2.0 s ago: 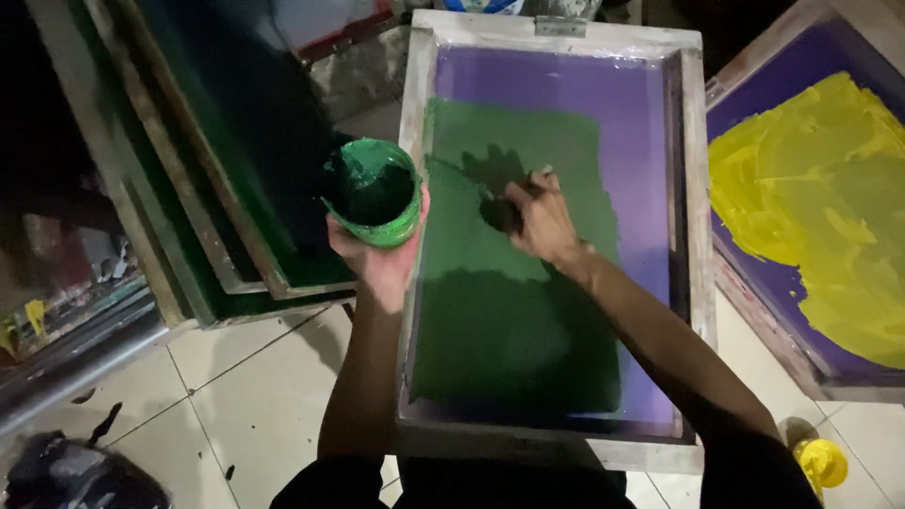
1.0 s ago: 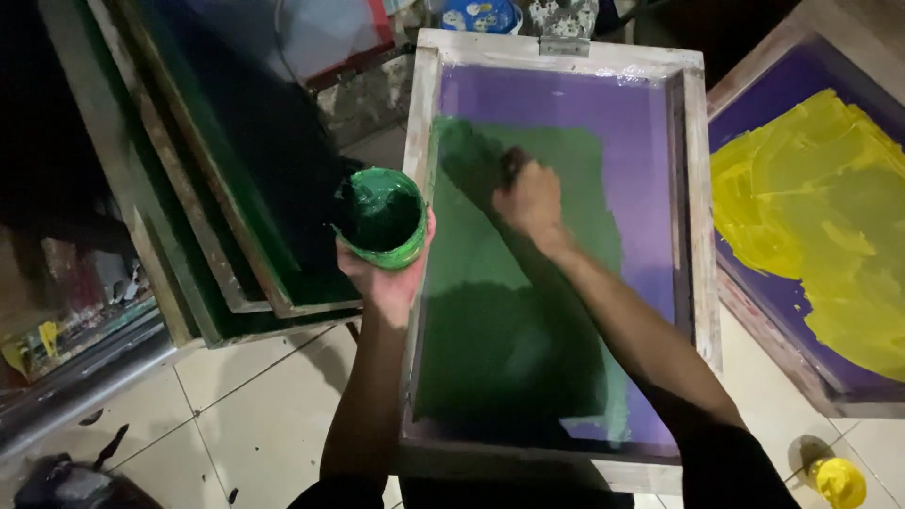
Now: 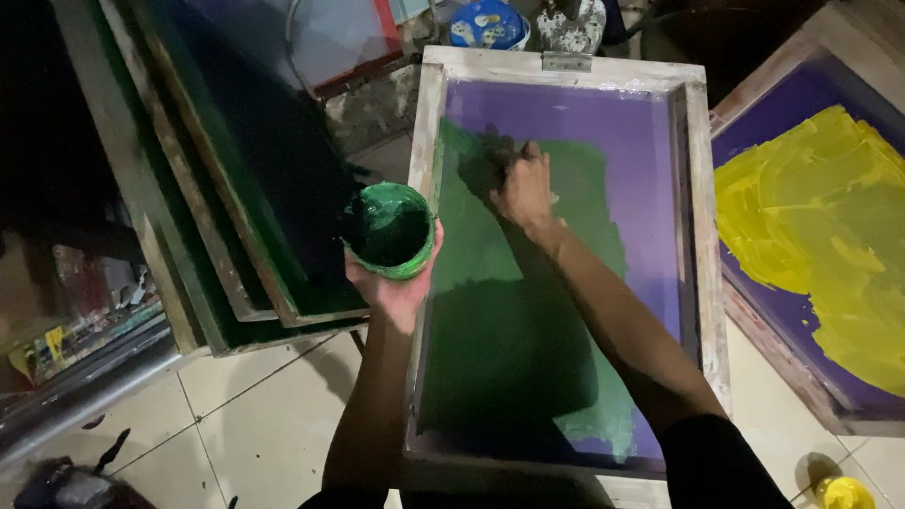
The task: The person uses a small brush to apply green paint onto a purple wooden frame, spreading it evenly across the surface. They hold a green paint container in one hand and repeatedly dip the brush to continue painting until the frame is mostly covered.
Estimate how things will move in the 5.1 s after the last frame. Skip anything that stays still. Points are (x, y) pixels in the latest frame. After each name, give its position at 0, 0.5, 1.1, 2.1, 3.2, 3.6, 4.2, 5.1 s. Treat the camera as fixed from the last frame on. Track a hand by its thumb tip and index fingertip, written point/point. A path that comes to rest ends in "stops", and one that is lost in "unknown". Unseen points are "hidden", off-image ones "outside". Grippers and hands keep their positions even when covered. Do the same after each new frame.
green paint cup: (390, 230) (394, 229) (444, 234) (462, 241) (471, 256) (473, 252) (459, 252) (456, 257)
green paint-covered spatula brush: (488, 156) (482, 161) (565, 231) (655, 307) (620, 145) (617, 229) (624, 160) (594, 141)
left hand: (332, 237)/(374, 212) (336, 242)/(378, 209) (401, 239)/(426, 223) (416, 245)/(458, 219) (421, 241)/(453, 221) (428, 238)/(460, 218) (422, 236)/(449, 219) (413, 237)/(443, 222)
right hand: (492, 192)/(508, 173) (503, 177)/(508, 177) (611, 255)/(601, 247) (685, 326)/(664, 315) (645, 165)/(650, 161) (649, 252)/(653, 254) (653, 177)/(655, 166) (615, 151)/(607, 140)

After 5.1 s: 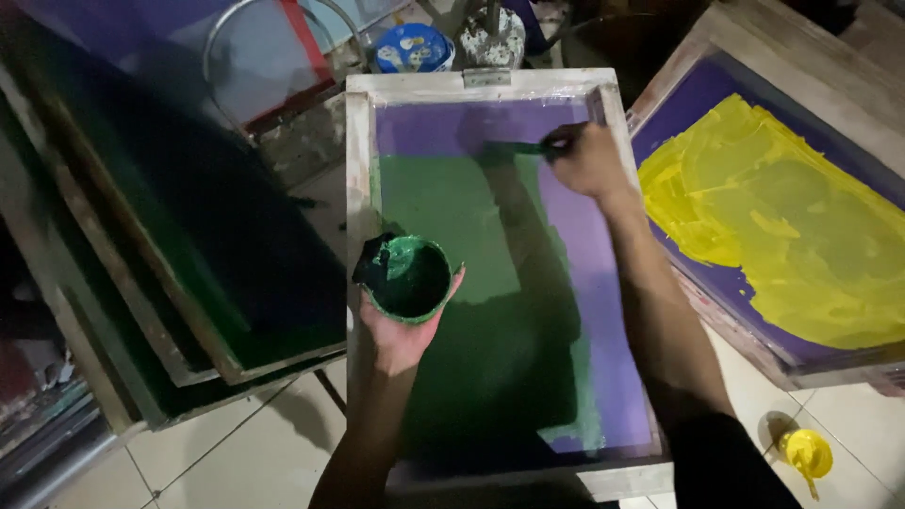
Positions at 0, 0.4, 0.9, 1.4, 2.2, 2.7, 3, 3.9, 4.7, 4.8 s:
green paint cup: (409, 279) (418, 280) (404, 275) (329, 259) (368, 260) (350, 260) (340, 260) (360, 256) (382, 261) (382, 261)
green paint-covered spatula brush: (527, 148) (528, 157) (533, 158) (488, 247) (495, 238) (482, 315) (456, 255) (473, 401) (491, 376) (504, 363)
left hand: (362, 265)/(391, 246) (370, 268)/(400, 245) (355, 265)/(387, 239) (288, 277)/(326, 235) (317, 265)/(355, 241) (294, 270)/(334, 237) (280, 283)/(329, 236) (308, 260)/(346, 235) (335, 263)/(371, 240) (337, 266)/(371, 240)
right hand: (547, 156)/(539, 146) (544, 160)/(543, 149) (547, 162)/(545, 153) (524, 282)/(510, 244) (537, 292)/(532, 248) (513, 331)/(507, 325) (494, 289)/(483, 264) (498, 408)/(490, 408) (530, 393)/(526, 386) (539, 369)/(548, 373)

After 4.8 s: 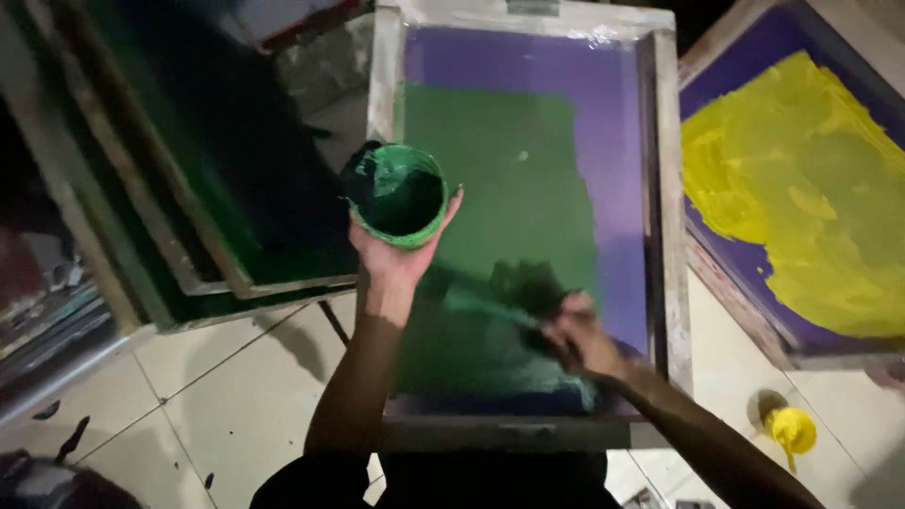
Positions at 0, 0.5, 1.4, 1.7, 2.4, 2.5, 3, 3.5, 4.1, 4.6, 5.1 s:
green paint cup: (399, 194) (410, 196) (382, 193) (388, 196) (375, 192) (361, 191) (342, 185) (342, 182) (362, 179) (366, 182) (403, 188)
green paint-covered spatula brush: (509, 314) (550, 300) (563, 259) (528, 252) (501, 242) (498, 197) (470, 201) (447, 234) (462, 343) (454, 399) (598, 247)
left hand: (352, 194)/(389, 171) (363, 189)/(403, 175) (343, 188)/(388, 174) (345, 191)/(392, 174) (341, 186)/(393, 167) (321, 198)/(377, 167) (300, 191)/(352, 162) (300, 187)/(353, 161) (317, 211)/(358, 150) (320, 196)/(369, 151) (352, 193)/(395, 167)
right hand: (544, 323)/(552, 328) (572, 364)/(584, 307) (584, 290)/(591, 285) (556, 269)/(562, 271) (518, 254)/(521, 252) (525, 218)/(521, 208) (494, 210)/(504, 217) (465, 245)/(461, 248) (483, 348)/(473, 352) (491, 407)/(464, 406) (636, 292)/(647, 295)

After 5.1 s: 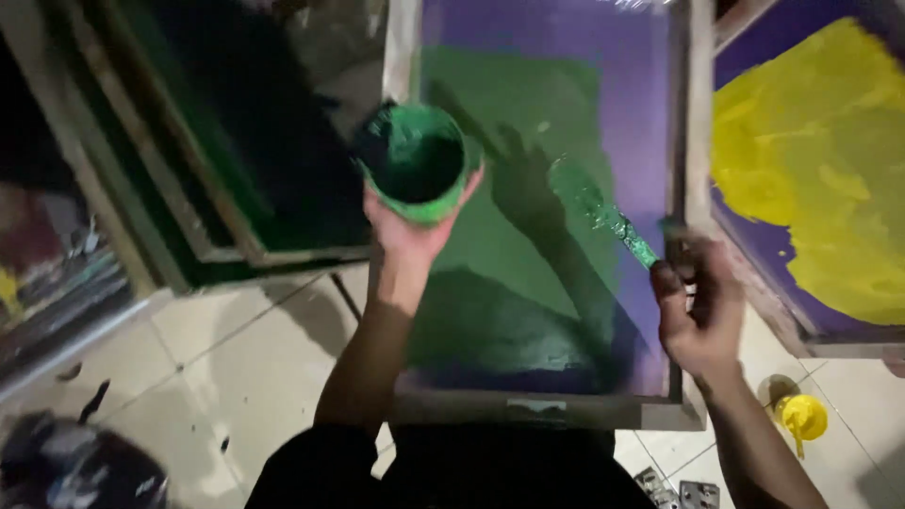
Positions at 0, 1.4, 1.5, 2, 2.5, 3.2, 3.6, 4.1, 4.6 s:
green paint cup: (417, 161) (479, 202) (487, 204) (504, 230) (504, 194) (568, 189) (598, 198) (660, 193) (901, 217)
green paint-covered spatula brush: (617, 223) (649, 211) (667, 220) (524, 210) (518, 145) (611, 144) (653, 166) (717, 149) outside
left hand: (365, 164)/(409, 139) (429, 187)/(461, 162) (432, 189)/(476, 160) (465, 194)/(511, 186) (472, 183)/(518, 170) (510, 168)/(544, 164) (528, 166)/(555, 181) (521, 119)/(566, 109) (571, 118)/(636, 116)
right hand: (655, 271)/(666, 274) (706, 266)/(697, 230) (739, 263)/(729, 245) (501, 207)/(520, 111) (669, 179)/(818, 69) (528, 248)/(657, 143) (553, 264)/(708, 160) (594, 248)/(795, 184) (790, 253)/outside

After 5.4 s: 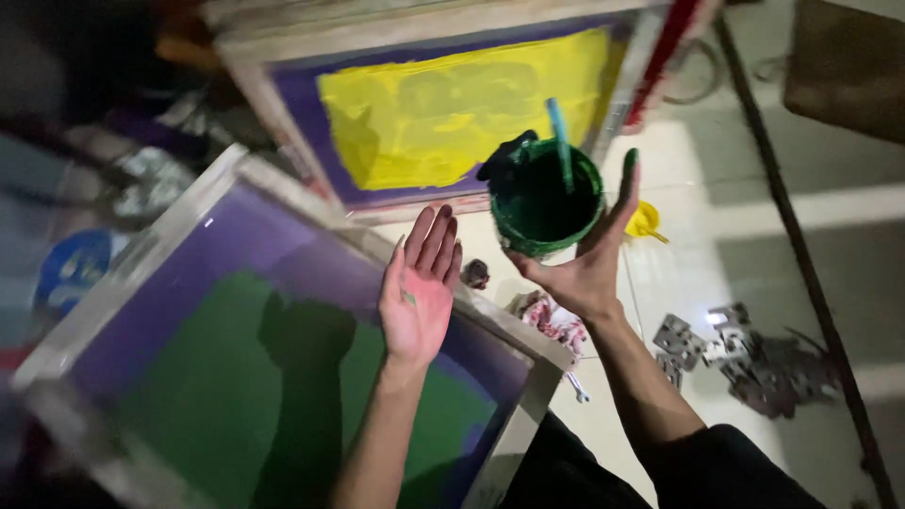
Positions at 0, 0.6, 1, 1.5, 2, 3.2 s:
green paint cup: (546, 197) (687, 222) (637, 245) (660, 259) (648, 269) (644, 293)
green paint-covered spatula brush: (561, 144) (714, 186) (660, 224) (672, 246) (663, 258) (666, 281)
left hand: (398, 244)/(430, 207) (533, 250)/(542, 217) (528, 250)/(535, 224) (517, 254)/(530, 238) (456, 248)/(478, 219) (348, 265)/(354, 232)
right hand: (508, 259)/(650, 154) (599, 259)/(738, 218) (583, 261)/(679, 257) (610, 265)/(683, 280) (605, 285)/(672, 298) (418, 205)/(413, 191)

